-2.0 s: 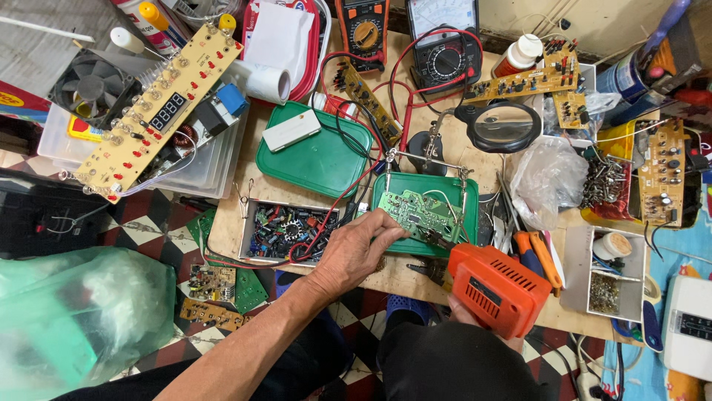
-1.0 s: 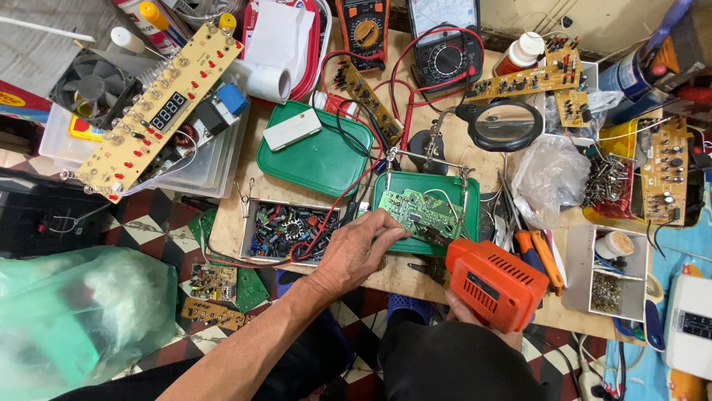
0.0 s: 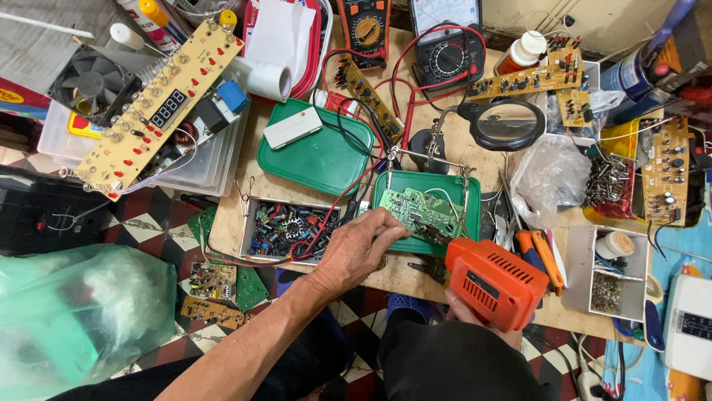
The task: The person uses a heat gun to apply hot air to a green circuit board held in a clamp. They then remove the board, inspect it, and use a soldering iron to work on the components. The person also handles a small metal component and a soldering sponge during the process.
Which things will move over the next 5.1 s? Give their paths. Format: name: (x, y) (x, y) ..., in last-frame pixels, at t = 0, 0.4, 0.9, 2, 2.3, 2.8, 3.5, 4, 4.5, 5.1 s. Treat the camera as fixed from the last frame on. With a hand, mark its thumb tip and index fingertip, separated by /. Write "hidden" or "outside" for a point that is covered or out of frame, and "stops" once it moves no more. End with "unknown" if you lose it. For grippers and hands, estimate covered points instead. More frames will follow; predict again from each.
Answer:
left hand: (404, 228)/(399, 232) (405, 227)/(400, 232) (404, 229)/(400, 234) (397, 231)/(394, 232) (399, 220)/(402, 228) (412, 231)/(403, 216) (399, 225)/(399, 227) (417, 233)/(417, 231) (425, 239)/(423, 242) (414, 239)/(416, 240)
right hand: (462, 300)/(517, 259) (460, 301)/(519, 261) (454, 298)/(517, 259) (448, 294)/(524, 261) (531, 267)/(500, 249) (478, 296)/(492, 273) (487, 274)/(492, 261) (538, 197)/(533, 188) (528, 243)/(521, 233) (461, 301)/(513, 260)

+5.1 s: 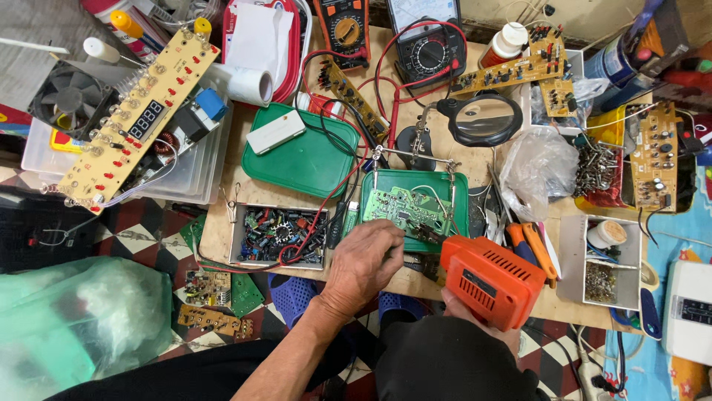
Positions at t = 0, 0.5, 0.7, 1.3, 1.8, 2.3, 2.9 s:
right hand: (449, 300)/(500, 257) (447, 304)/(500, 261) (444, 299)/(499, 256) (448, 301)/(506, 259) (447, 298)/(508, 257) (474, 288)/(527, 257) (510, 338)/(569, 299)

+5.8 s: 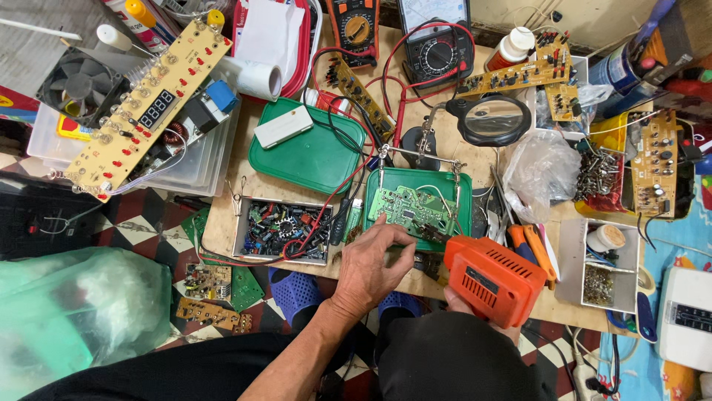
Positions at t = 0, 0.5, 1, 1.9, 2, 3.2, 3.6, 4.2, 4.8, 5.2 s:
orange soldering gun: hidden hidden (511, 293) outside outside hidden (561, 366) stops
left hand: (414, 245)/(412, 243) (414, 246)/(411, 243) (405, 238)/(404, 239) (381, 258)/(375, 257) (380, 257)/(372, 254) (399, 294)/(395, 297) (389, 285)/(384, 282) (383, 266)/(378, 266) (382, 234)/(377, 225) (405, 234)/(399, 214)

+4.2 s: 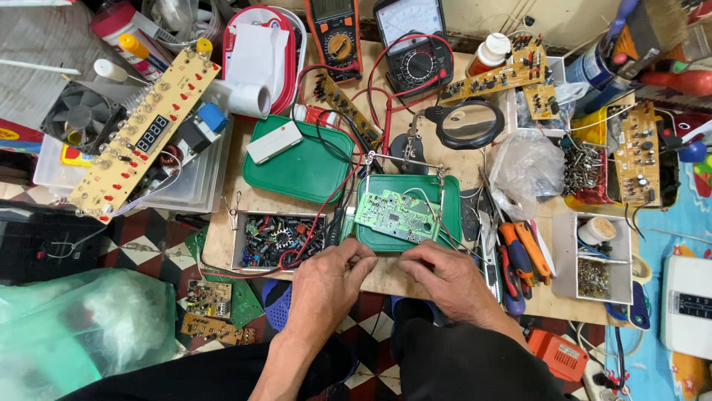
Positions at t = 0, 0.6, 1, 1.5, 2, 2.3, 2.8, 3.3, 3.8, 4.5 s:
left hand: (372, 261)/(368, 262) (371, 231)/(365, 223) (393, 230)/(386, 212) (368, 229)/(355, 222) (369, 221)/(360, 219) (369, 218)/(363, 220) (376, 184)/(369, 193) (383, 179)/(376, 182) (376, 180)/(373, 185) (375, 177)/(373, 184)
right hand: (403, 265)/(401, 266) (431, 239)/(423, 236) (434, 230)/(428, 229) (440, 223)/(435, 222) (444, 226)/(440, 225) (458, 234)/(449, 226) (443, 185)/(446, 200) (445, 177)/(450, 195) (449, 176)/(451, 192) (466, 199)/(456, 214)

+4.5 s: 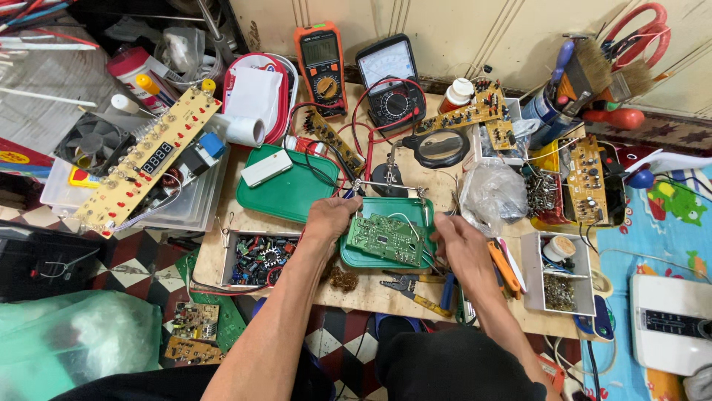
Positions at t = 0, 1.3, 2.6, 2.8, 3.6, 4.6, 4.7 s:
green circuit board with white wires: (385, 237) (385, 267) (447, 254) (438, 260) (406, 258) (398, 277) (398, 277)
tangled clump of copper wire: (340, 277) (340, 277) (340, 277) (343, 246) (339, 240) stops
left hand: (359, 198)/(357, 205) (362, 198)/(359, 206) (422, 266)/(408, 238) (410, 269)/(396, 253) (299, 279)/(346, 287) (375, 280)/(388, 278) (374, 280)/(388, 279)
right hand: (438, 215)/(431, 230) (434, 288)/(439, 274) (535, 269)/(497, 251) (499, 268)/(486, 248) (443, 256)/(442, 248) (451, 266)/(446, 255) (450, 266)/(443, 256)

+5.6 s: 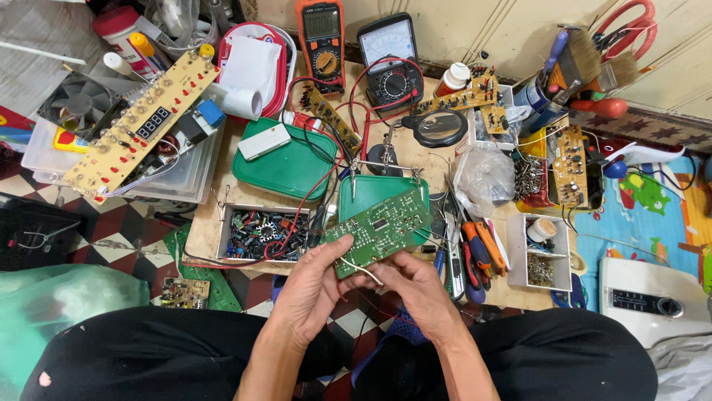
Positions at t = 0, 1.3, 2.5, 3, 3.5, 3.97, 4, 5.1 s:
green circuit board with white wires: (376, 231) (360, 212) stops
tangled clump of copper wire: hidden (391, 296) hidden (384, 329) (382, 330) (377, 331) (378, 333) (350, 300)
left hand: (351, 238)/(361, 242) (347, 215)/(335, 202) (391, 294)/(393, 284) (347, 258)/(349, 254) (319, 235)/(323, 232) (294, 228)/(297, 223) (291, 227)/(295, 221) (354, 256)/(358, 250)
right hand: (375, 269)/(366, 262) (407, 270)/(395, 267) (390, 295)/(384, 302) (386, 310)/(387, 322) (387, 312)/(388, 327) (386, 315)/(387, 331) (386, 315)/(387, 331) (372, 276)/(368, 285)

